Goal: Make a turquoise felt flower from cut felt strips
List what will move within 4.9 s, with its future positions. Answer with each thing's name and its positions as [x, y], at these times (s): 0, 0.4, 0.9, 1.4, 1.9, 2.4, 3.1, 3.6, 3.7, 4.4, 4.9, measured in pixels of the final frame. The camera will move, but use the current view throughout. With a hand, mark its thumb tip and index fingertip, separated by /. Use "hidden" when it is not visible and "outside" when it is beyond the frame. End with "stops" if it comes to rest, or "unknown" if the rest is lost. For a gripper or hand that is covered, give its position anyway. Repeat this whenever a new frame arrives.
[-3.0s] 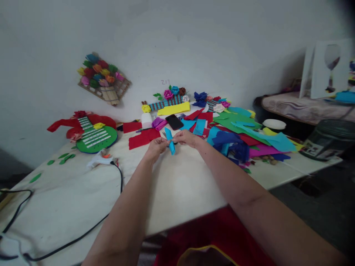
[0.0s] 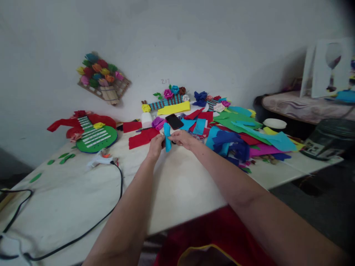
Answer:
left hand: [165, 136]/[162, 142] [161, 136]/[162, 140] [167, 135]/[169, 144] [165, 136]/[163, 145] [168, 139]/[165, 145] [170, 142]/[168, 146] [171, 141]/[169, 144] [164, 135]/[164, 139] [162, 134]/[163, 138] [169, 136]/[166, 141] [170, 137]/[168, 141]
right hand: [168, 138]/[174, 139] [168, 139]/[172, 140] [168, 141]/[173, 141] [169, 140]/[174, 141] [171, 140]/[177, 141] [173, 143]/[171, 143] [172, 142]/[173, 140] [172, 135]/[174, 138] [173, 132]/[174, 135] [169, 135]/[171, 133] [171, 137]/[172, 134]

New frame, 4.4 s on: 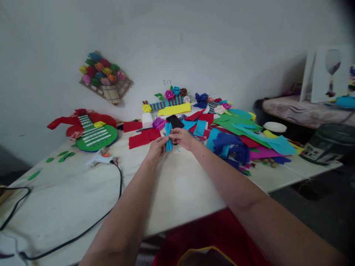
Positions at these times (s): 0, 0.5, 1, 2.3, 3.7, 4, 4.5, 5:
folded turquoise felt bundle: [169, 137] [169, 137] [169, 138] [169, 139] [171, 143] stops
left hand: [169, 137]/[167, 141] [170, 138]/[168, 142] [172, 139]/[167, 142] [170, 139]/[168, 143] [171, 143]/[163, 147] [171, 143]/[164, 147] [173, 146]/[166, 147] [168, 143]/[163, 146]
right hand: [169, 136]/[172, 134] [172, 138]/[173, 135] [170, 138]/[173, 136] [170, 139]/[175, 143] stops

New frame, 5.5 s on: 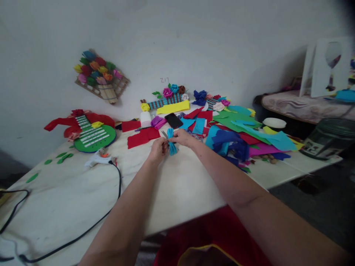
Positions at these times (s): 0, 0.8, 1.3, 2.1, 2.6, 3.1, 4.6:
folded turquoise felt bundle: [171, 141] [170, 142] [171, 143] [170, 144] [170, 144] [169, 144] [175, 152]
left hand: [167, 141]/[161, 145] [167, 142]/[162, 146] [169, 148]/[165, 148] [171, 146]/[162, 145] [170, 147]/[163, 146] [170, 147]/[162, 146] [177, 146]/[175, 149]
right hand: [168, 140]/[176, 141] [165, 141]/[175, 141] [167, 142]/[173, 143] [170, 141]/[175, 142] [168, 144]/[173, 144] [172, 136]/[172, 139] [165, 134]/[166, 139]

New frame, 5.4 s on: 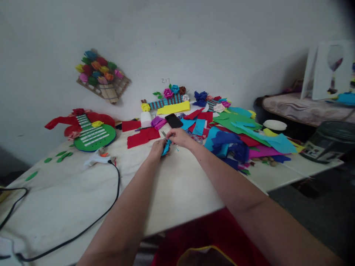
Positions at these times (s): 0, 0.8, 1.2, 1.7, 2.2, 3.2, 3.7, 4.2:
folded turquoise felt bundle: [166, 148] [171, 148] [169, 147] [171, 148] [172, 151] [172, 154] stops
left hand: [167, 139]/[169, 144] [171, 137]/[169, 145] [169, 137]/[169, 144] [171, 145]/[167, 145] [174, 148]/[170, 150] [167, 144]/[161, 151] [168, 142]/[164, 147] [168, 140]/[165, 146]
right hand: [171, 138]/[166, 138] [170, 144]/[171, 145] [168, 142]/[170, 142] [167, 141]/[169, 141] [167, 144]/[168, 143] [167, 147]/[167, 148] stops

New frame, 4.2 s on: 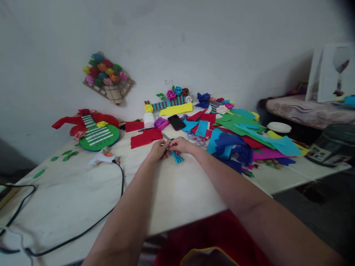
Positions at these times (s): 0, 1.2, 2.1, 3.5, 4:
left hand: [171, 140]/[168, 147] [171, 147]/[167, 145] [175, 148]/[168, 152] [170, 150]/[169, 151] [170, 149]/[168, 151]

